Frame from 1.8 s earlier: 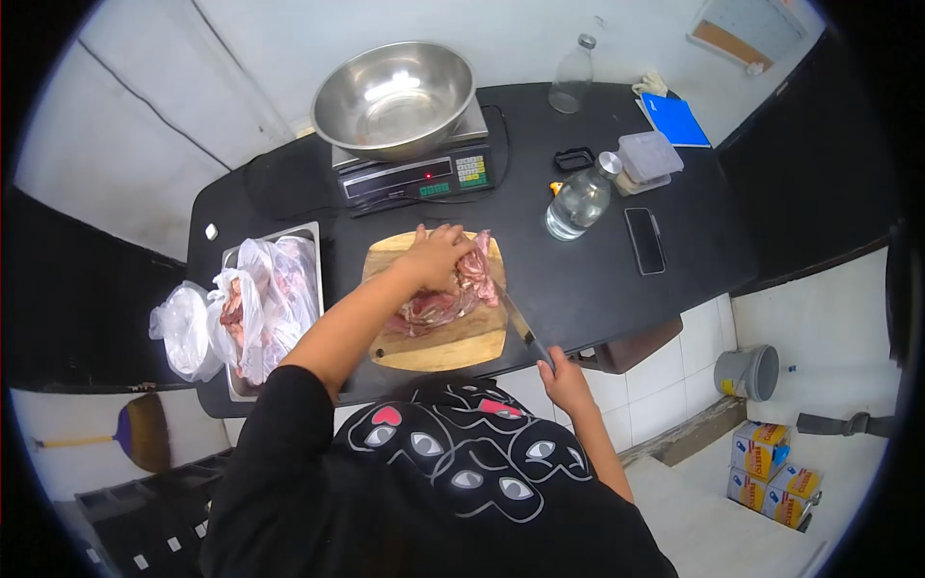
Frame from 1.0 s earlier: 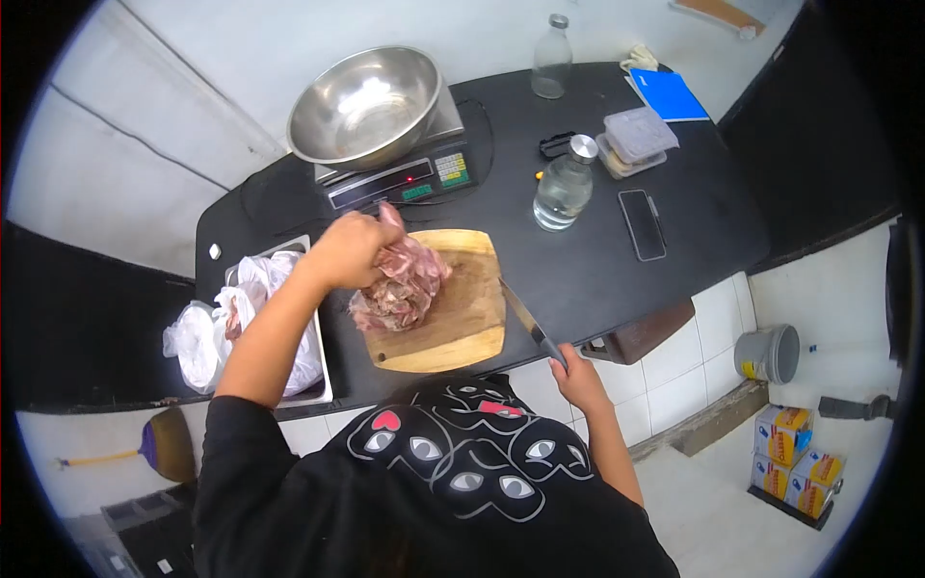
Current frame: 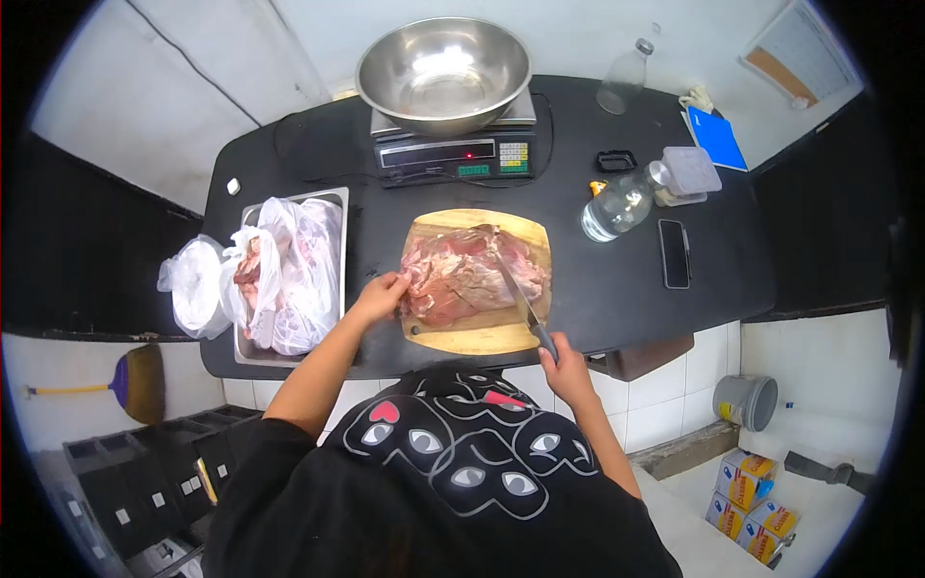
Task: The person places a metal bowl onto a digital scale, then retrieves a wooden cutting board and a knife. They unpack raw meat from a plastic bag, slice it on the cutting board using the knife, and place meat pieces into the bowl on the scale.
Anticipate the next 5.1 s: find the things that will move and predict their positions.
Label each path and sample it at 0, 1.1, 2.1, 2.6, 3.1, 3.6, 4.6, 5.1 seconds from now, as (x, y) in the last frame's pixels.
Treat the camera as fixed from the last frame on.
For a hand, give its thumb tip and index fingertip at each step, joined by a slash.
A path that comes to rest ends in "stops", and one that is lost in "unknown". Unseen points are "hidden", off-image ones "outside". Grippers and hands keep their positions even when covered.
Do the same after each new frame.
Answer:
kitchen knife with dark handle: (528, 309) (545, 322) (555, 321) (520, 289) (548, 320) (532, 316) (507, 307) (544, 328)
large slab of raw meat: (471, 275) (474, 279) (485, 273) (483, 272) (474, 278) (463, 287) (460, 301) (461, 287)
left hand: (412, 279)/(409, 284) (425, 271)/(412, 258) (476, 303)/(472, 297) (474, 307)/(476, 305) (458, 317)/(459, 314) (473, 303)/(447, 286) (443, 331)/(436, 340) (448, 308)/(445, 308)
right hand: (545, 350)/(551, 339) (547, 358)/(556, 349) (563, 362)/(568, 351) (547, 315)/(552, 308) (587, 342)/(597, 334) (559, 348)/(563, 340) (553, 327)/(555, 314) (588, 343)/(592, 333)

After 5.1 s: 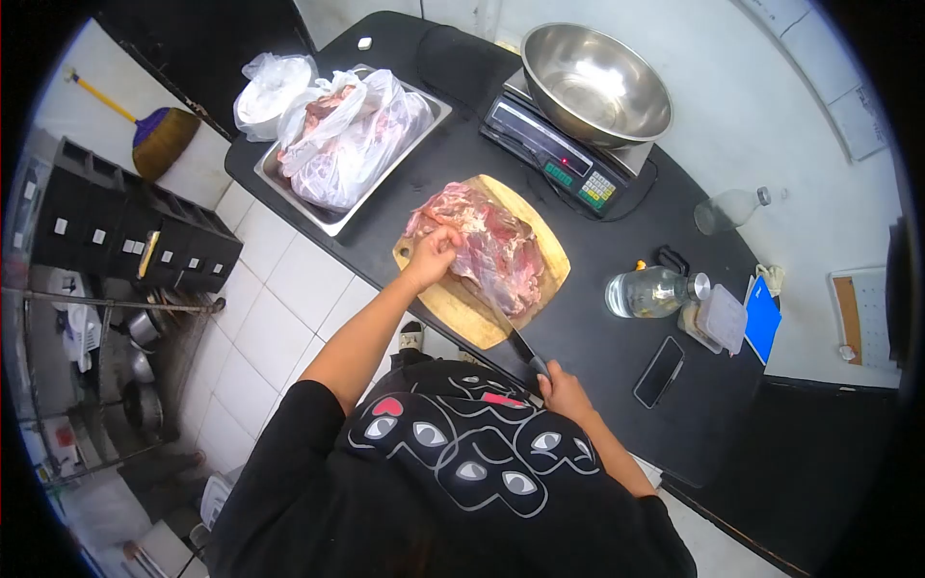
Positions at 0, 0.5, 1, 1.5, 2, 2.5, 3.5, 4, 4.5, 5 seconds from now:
kitchen knife with dark handle: (515, 337) (500, 297) (522, 318) (482, 271) (484, 272) (521, 298) (435, 218) (506, 288) (413, 214) (510, 302)
left hand: (454, 255)/(452, 252) (454, 261)/(448, 253) (461, 244)/(449, 235) (450, 243)/(445, 245) (432, 237)/(443, 243) (453, 247)/(433, 246) (433, 255)/(427, 257) (419, 262)/(420, 259) (416, 269)/(416, 273) (414, 279)/(407, 280)
right hand: (540, 378)/(549, 373) (514, 335)/(523, 330) (538, 358)/(548, 356) (495, 308)/(504, 305) (497, 308)/(509, 301) (535, 344)/(545, 344) (461, 255)/(473, 250) (523, 324)/(535, 316) (443, 246)/(453, 239) (534, 327)/(542, 315)

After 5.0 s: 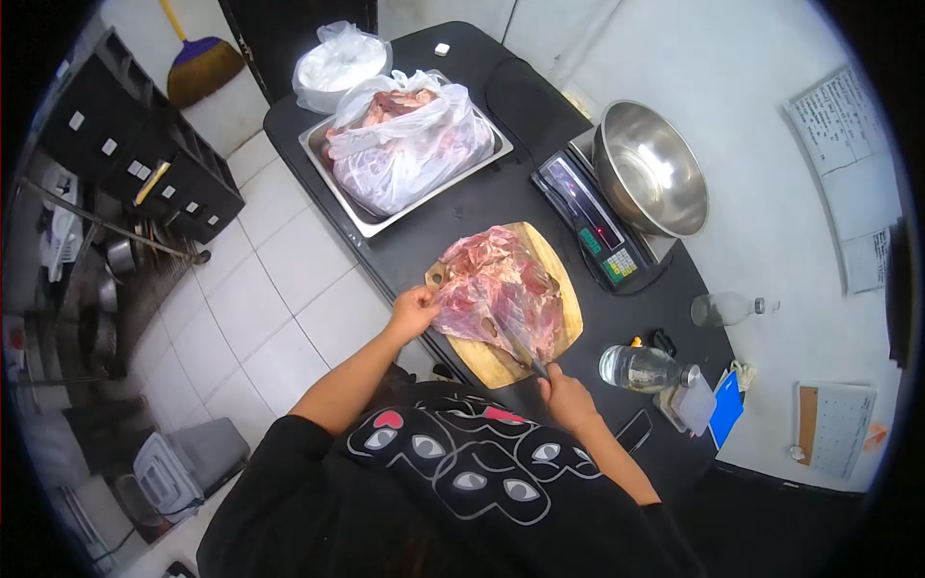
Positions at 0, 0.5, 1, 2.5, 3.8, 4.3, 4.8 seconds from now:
kitchen knife with dark handle: (526, 351) (512, 299) (456, 257) (454, 281) (479, 295) (543, 371) (481, 311)
left hand: (439, 305)/(430, 304) (458, 277)/(445, 263) (455, 281)/(448, 264) (443, 298)/(442, 279) (456, 291)/(454, 279) (449, 298)/(450, 284) (440, 299)/(447, 287)
right hand: (543, 380)/(552, 370) (527, 334)/(537, 319) (480, 297)/(489, 292) (482, 319)/(492, 311) (499, 326)/(509, 318) (556, 406)/(567, 399) (501, 340)/(510, 333)

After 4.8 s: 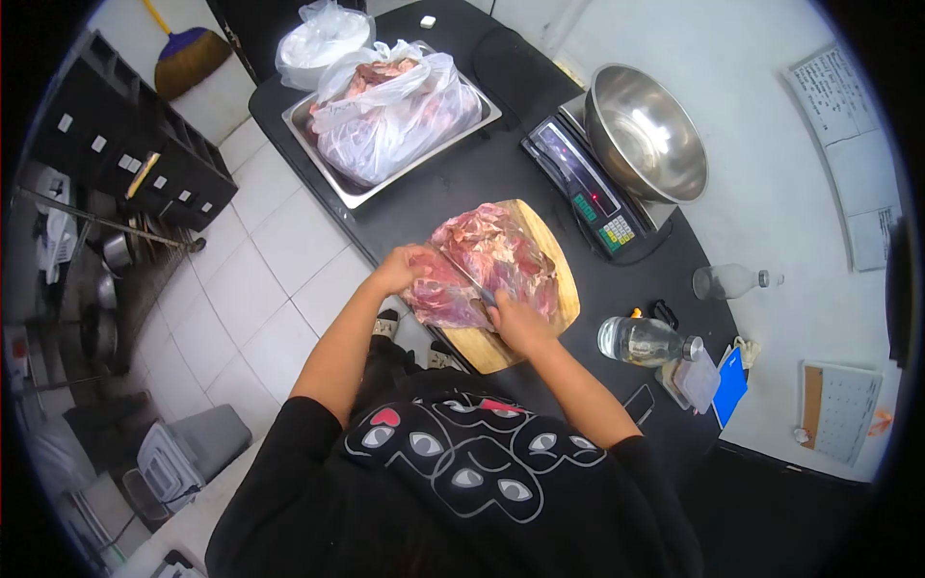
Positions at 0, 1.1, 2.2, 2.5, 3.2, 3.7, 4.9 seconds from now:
kitchen knife with dark handle: (470, 280) (501, 273) (478, 304) (476, 303) (464, 287) (458, 282) (444, 286)
left hand: (428, 270)/(435, 257) (433, 273)/(426, 262) (424, 269)/(430, 259) (423, 272)/(430, 261) (438, 267)/(433, 255) (431, 267)/(432, 264) (420, 300)/(427, 297)
right hand: (491, 311)/(501, 304) (519, 311)/(529, 302) (494, 336)/(506, 330) (493, 340)/(504, 332) (489, 330)/(480, 298) (479, 322)/(469, 293) (463, 317)/(454, 287)

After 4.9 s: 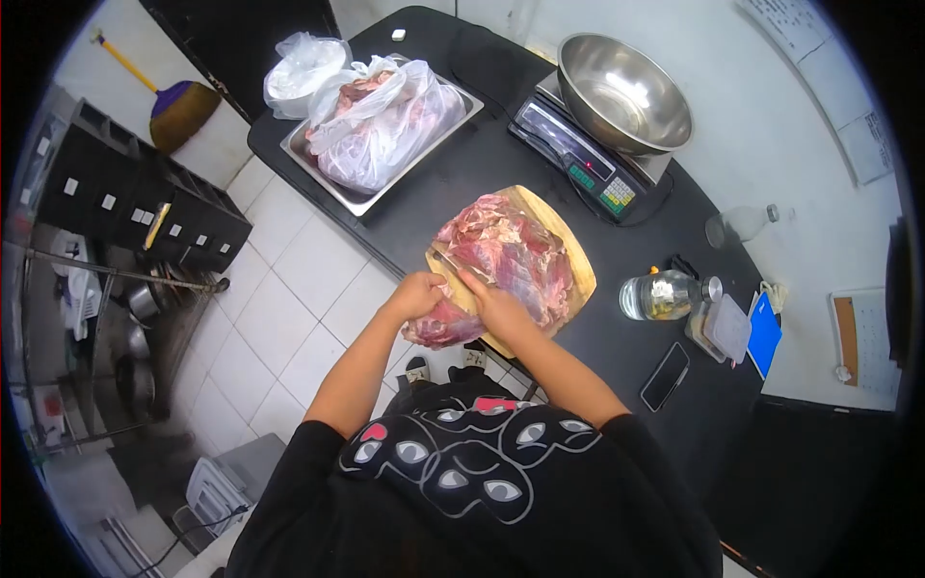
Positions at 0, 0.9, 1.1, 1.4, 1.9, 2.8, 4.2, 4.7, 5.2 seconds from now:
kitchen knife with dark handle: (457, 272) (518, 350) (530, 351) (514, 348) (521, 330) (503, 341) (493, 364) (520, 362) (544, 346)
large slab of raw meat: (507, 257) (507, 257) (507, 257) (507, 257) (533, 259) (641, 108) (616, 102) stops
small cut piece of raw meat: (444, 322) (354, 256) (408, 271) (502, 286) (501, 285) (501, 285) (501, 285) (506, 287) (510, 248)
left hand: (437, 291)/(444, 287) (345, 221)/(350, 224) (396, 221)/(401, 226) (491, 251)/(504, 218) (497, 242)/(516, 201) (633, 60)/(651, 40) (499, 200)/(514, 191) (490, 259)/(501, 239) (503, 232)/(515, 214)
right hand: (480, 299)/(466, 271) (528, 397)/(530, 367) (530, 402)/(543, 370) (526, 399)/(532, 369) (536, 367)/(534, 338) (502, 376)/(512, 362) (484, 402)/(495, 397) (516, 393)/(528, 385) (543, 384)/(553, 373)

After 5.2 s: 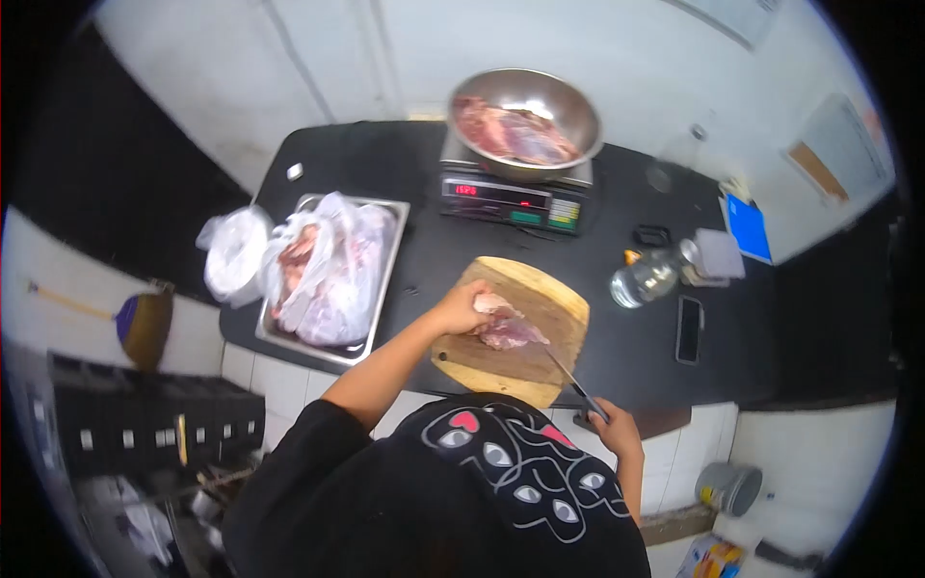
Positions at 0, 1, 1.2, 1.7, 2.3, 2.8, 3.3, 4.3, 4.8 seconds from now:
kitchen knife with dark handle: (575, 384) (556, 352) (560, 360) (558, 358) (572, 368) (573, 370) (558, 377) (591, 397) (556, 395)
large slab of raw meat: (516, 134) (516, 134) (516, 134) (516, 134) (522, 135) (523, 142) (522, 136) (548, 287) (533, 322)
small cut piece of raw meat: (503, 325) (303, 259) (293, 276) (295, 268) stops
left hand: (490, 320)/(491, 298) (322, 282)/(297, 248) (343, 284)/(299, 246) (366, 269)/(339, 231) (490, 128)/(493, 104) (503, 141)/(534, 108) (514, 111)/(535, 102) (532, 264)/(559, 234) (468, 333)/(472, 310)
right hand: (592, 415)/(595, 400) (576, 375)/(577, 361) (575, 381)/(578, 366) (571, 388)/(577, 374) (575, 397)/(583, 386) (575, 405)/(580, 405) (561, 404)/(567, 403) (573, 430)/(571, 432) (553, 439)/(554, 434)

